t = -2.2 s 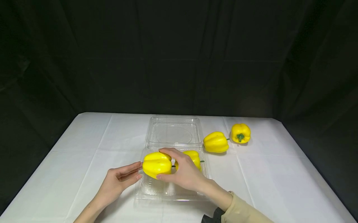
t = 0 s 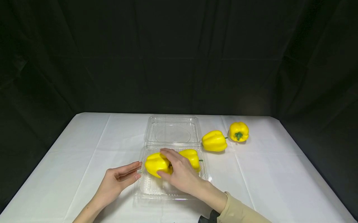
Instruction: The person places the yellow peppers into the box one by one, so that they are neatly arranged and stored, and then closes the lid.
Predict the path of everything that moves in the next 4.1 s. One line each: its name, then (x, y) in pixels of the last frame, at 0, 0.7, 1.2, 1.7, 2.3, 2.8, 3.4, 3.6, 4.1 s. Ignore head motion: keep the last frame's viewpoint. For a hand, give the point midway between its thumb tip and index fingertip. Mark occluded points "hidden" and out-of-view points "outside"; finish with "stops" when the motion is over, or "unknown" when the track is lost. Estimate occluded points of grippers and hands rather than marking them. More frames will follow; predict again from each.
right hand: (166, 160) (167, 160) (167, 159) (168, 159) (171, 157) (175, 156) (186, 151) (191, 149) (202, 144)

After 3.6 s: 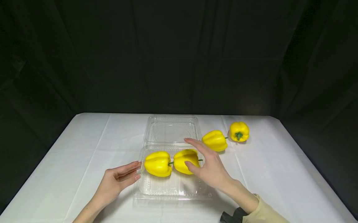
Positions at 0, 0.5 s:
right hand: (191, 149) (202, 144)

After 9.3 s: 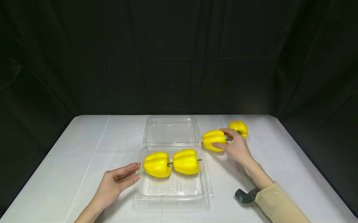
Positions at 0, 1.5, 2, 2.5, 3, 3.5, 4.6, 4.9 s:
yellow bell pepper: (214, 141) (215, 137) (213, 136) (211, 137) (209, 138) (207, 138) (201, 143) (199, 144)
right hand: (222, 135) (223, 131) (221, 131) (219, 131) (217, 132) (215, 133) (209, 137) (207, 138)

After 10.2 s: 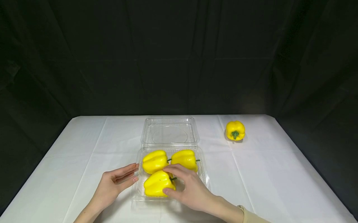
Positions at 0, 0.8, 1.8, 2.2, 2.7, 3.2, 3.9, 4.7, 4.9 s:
right hand: (170, 177) (172, 177) (170, 177) (172, 177) (173, 177) (176, 173) (179, 169) (184, 162) (185, 160)

